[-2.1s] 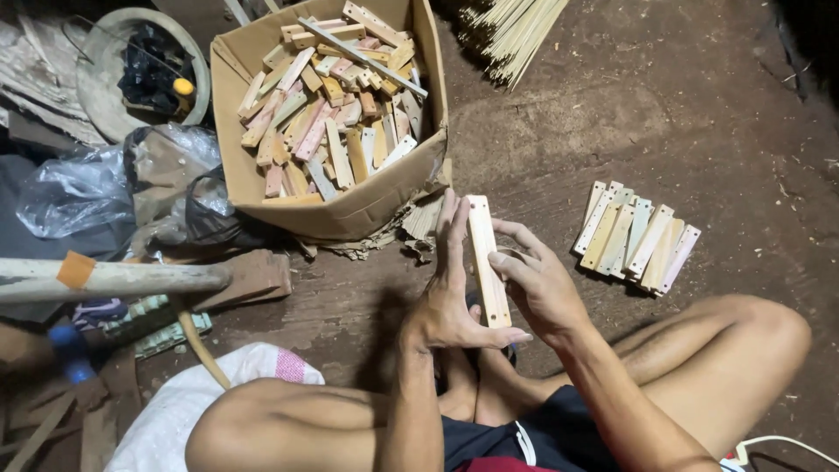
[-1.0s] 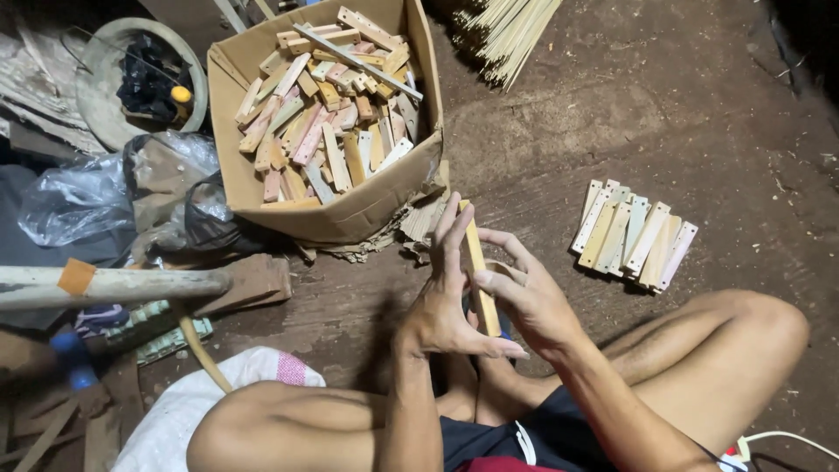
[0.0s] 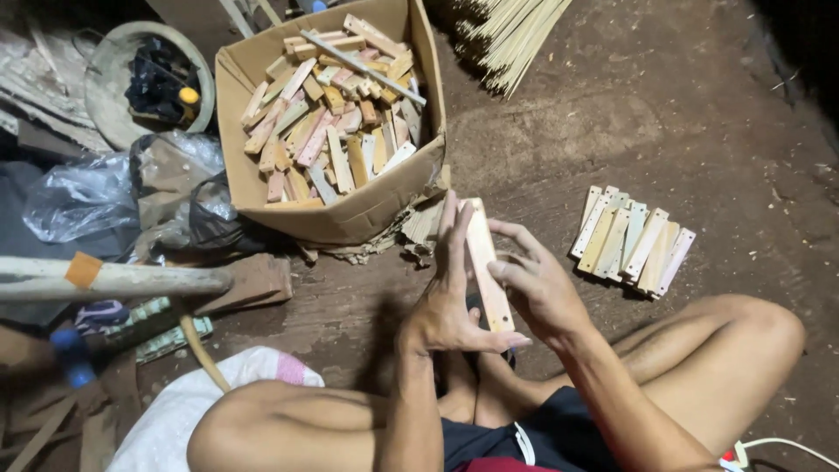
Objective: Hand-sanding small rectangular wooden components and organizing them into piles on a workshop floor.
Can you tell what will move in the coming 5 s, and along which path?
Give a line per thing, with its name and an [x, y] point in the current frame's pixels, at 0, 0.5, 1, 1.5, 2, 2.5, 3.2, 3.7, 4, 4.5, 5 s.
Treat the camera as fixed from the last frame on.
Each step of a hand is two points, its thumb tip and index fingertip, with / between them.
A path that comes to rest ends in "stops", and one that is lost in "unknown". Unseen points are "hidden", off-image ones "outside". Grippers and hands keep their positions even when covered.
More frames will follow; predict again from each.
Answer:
pale tan wooden slat with drilled holes: [486, 266] [463, 261] [490, 269] [586, 220] [622, 236] [615, 239] stops
whitish wooden slat with drilled holes: [367, 153] [367, 153] [367, 153] [367, 153] [367, 153] [367, 153] [367, 153] [369, 143] [371, 136] [374, 123] [444, 137]
left hand: [522, 352]/[467, 202] [494, 316]/[420, 204] [527, 351]/[469, 208] [580, 263]/[570, 222] [609, 263]/[612, 245] [593, 262]/[594, 247] [384, 192]/[379, 178] [368, 154]/[367, 147] [373, 160]/[376, 151] [375, 146]/[371, 132] [455, 149]/[454, 141]
right hand: [486, 268]/[483, 222] [492, 290]/[482, 244] [505, 228]/[494, 196] [588, 229]/[608, 200] [619, 251]/[632, 233] [621, 251]/[626, 235] [403, 177]/[393, 159] [367, 135]/[360, 127] [374, 149]/[368, 138] [367, 105]/[372, 99] [479, 150]/[478, 130]

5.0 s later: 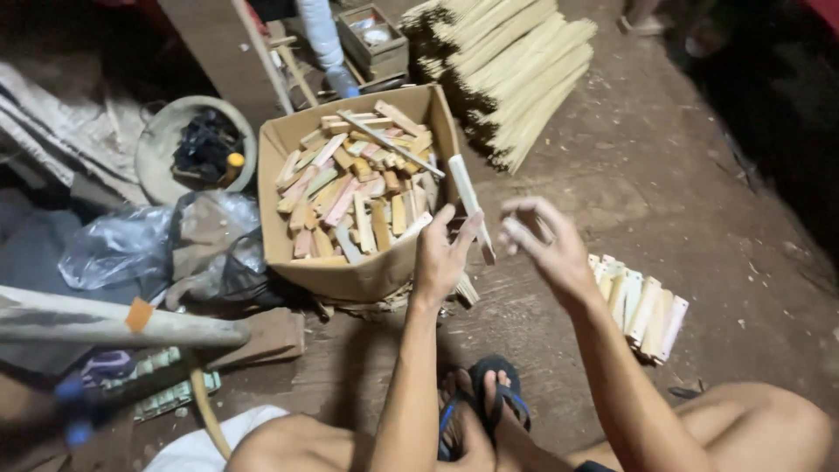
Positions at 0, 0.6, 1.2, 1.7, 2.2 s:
whitish wooden slat with drilled holes: [471, 207] [498, 281] [492, 292] stops
small piece of sandpaper: hidden hidden [586, 305] [529, 306] [507, 356]
left hand: [481, 218]/[478, 211] [580, 342]/[524, 227] [543, 356]/[491, 238] [476, 320]/[487, 245] [524, 298]/[493, 253]
right hand: [504, 220]/[503, 204] [549, 316]/[545, 290] [560, 300]/[563, 271] [532, 312]/[513, 270] [558, 282]/[506, 251]

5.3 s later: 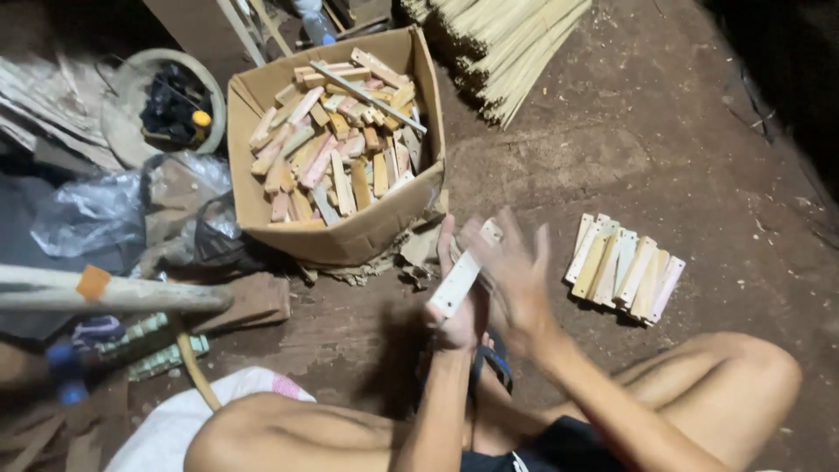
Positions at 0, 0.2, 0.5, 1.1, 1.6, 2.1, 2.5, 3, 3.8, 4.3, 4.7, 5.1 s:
whitish wooden slat with drilled holes: [464, 271] [458, 285] [454, 285] [461, 290] [453, 277] [455, 303] [451, 298] [476, 295] [461, 309] [448, 297] [454, 310] [451, 306]
small piece of sandpaper: hidden hidden [490, 267] [481, 249] hidden hidden hidden [483, 257] [468, 316] [457, 360] [470, 273] [471, 272]
left hand: [452, 293]/[458, 222] [416, 326]/[439, 223] [409, 329]/[438, 222] [420, 337]/[435, 223] [445, 319]/[423, 223] [460, 376]/[428, 213] [454, 391]/[420, 216] [509, 367]/[462, 222] [473, 367]/[432, 227] [436, 384]/[422, 232] [440, 389]/[430, 230] [457, 386]/[425, 231]
right hand: [520, 260]/[484, 212] [520, 259]/[484, 211] [484, 278]/[452, 243] [481, 291]/[447, 255] [476, 318]/[429, 279] [488, 291]/[446, 280] [504, 244]/[463, 227] [469, 277]/[477, 227] [475, 308]/[445, 281] [467, 345]/[424, 323] [468, 297]/[439, 275] [489, 274]/[449, 244]

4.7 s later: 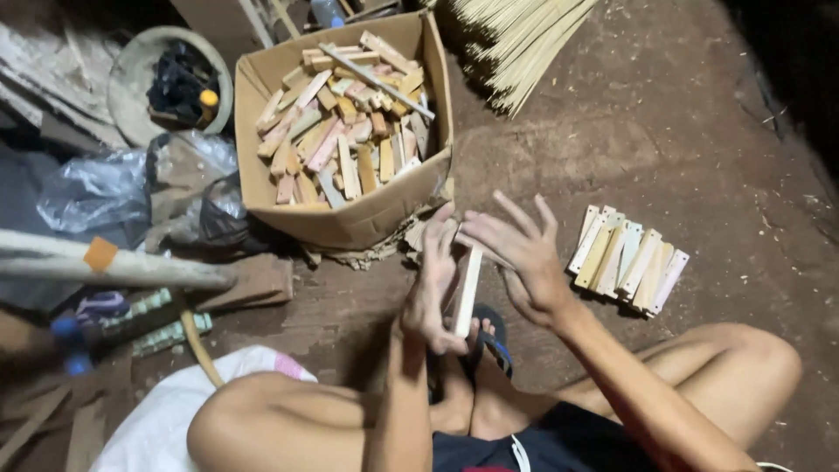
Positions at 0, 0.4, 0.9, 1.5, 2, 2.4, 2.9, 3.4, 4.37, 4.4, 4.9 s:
whitish wooden slat with drilled holes: [468, 286] [465, 282] [471, 290] [463, 293] [457, 285] [449, 298] [459, 276] [485, 277] [464, 278] [464, 277] [453, 273]
small piece of sandpaper: [484, 252] [485, 250] [487, 249] [488, 248] [485, 239] [491, 244] [498, 250] [504, 256] hidden hidden hidden
left hand: [453, 363]/[447, 206] [470, 361]/[441, 208] [469, 377]/[455, 207] [464, 384]/[435, 208] [439, 328]/[402, 203] [435, 322]/[404, 208] [446, 293]/[407, 206] [515, 356]/[462, 203] [494, 288]/[423, 196] [491, 283]/[424, 196] [414, 333]/[441, 206]
right hand: [481, 276]/[453, 253] [503, 253]/[464, 223] [494, 266]/[459, 240] [499, 247]/[468, 215] [505, 246]/[482, 210] [487, 270]/[457, 239] [490, 276]/[449, 247] [485, 271]/[485, 226] [495, 275]/[476, 226] [489, 291]/[466, 242] [482, 307]/[453, 256]

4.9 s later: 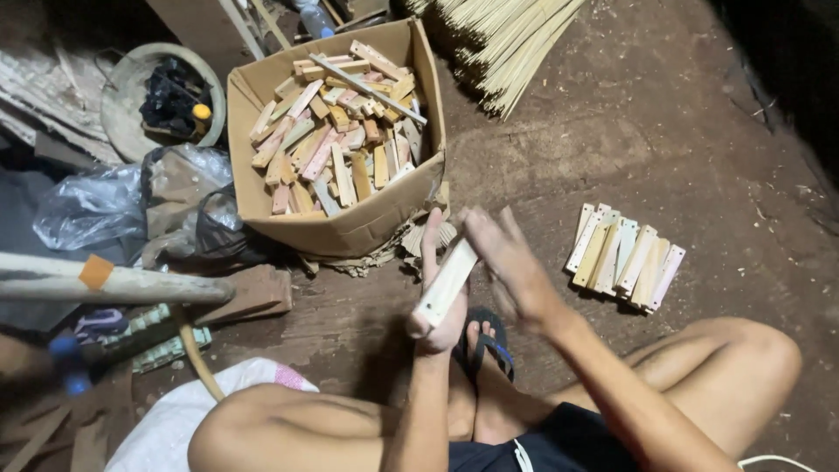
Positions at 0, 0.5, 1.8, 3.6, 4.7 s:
whitish wooden slat with drilled holes: [448, 279] [464, 268] [446, 270] [446, 271] [449, 263]
left hand: [410, 340]/[436, 212] [411, 339]/[452, 305] [423, 296]/[430, 202] [413, 312]/[434, 205] [434, 262]/[425, 204]
right hand: [478, 313]/[448, 262] [478, 246]/[422, 230] [445, 271]/[426, 223] [464, 268]/[425, 232] [463, 302]/[437, 263]

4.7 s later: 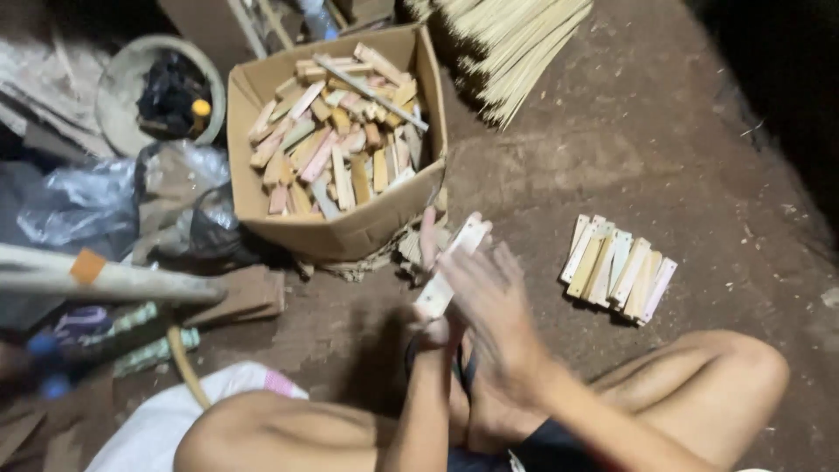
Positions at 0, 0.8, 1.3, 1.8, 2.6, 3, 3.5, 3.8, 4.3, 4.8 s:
whitish wooden slat with drilled holes: [451, 269] [454, 273] [450, 282] [444, 281] [494, 281] [462, 270] [460, 289] [472, 298] [455, 285] [471, 291]
left hand: [437, 267]/[428, 209] [430, 327]/[433, 219] [424, 299]/[435, 211] [432, 279]/[421, 201] [523, 370]/[472, 217] [486, 350]/[434, 217] [427, 246]/[434, 224] [445, 267]/[441, 227] [456, 375]/[431, 220] [447, 307]/[432, 221]
right hand: [465, 308]/[441, 269] [457, 310]/[433, 266] [490, 285]/[457, 241] [490, 276]/[456, 236] [493, 269]/[483, 228] [495, 325]/[461, 289] [498, 266]/[466, 235] [493, 263]/[460, 241] [485, 292]/[446, 264] [468, 287]/[451, 259]

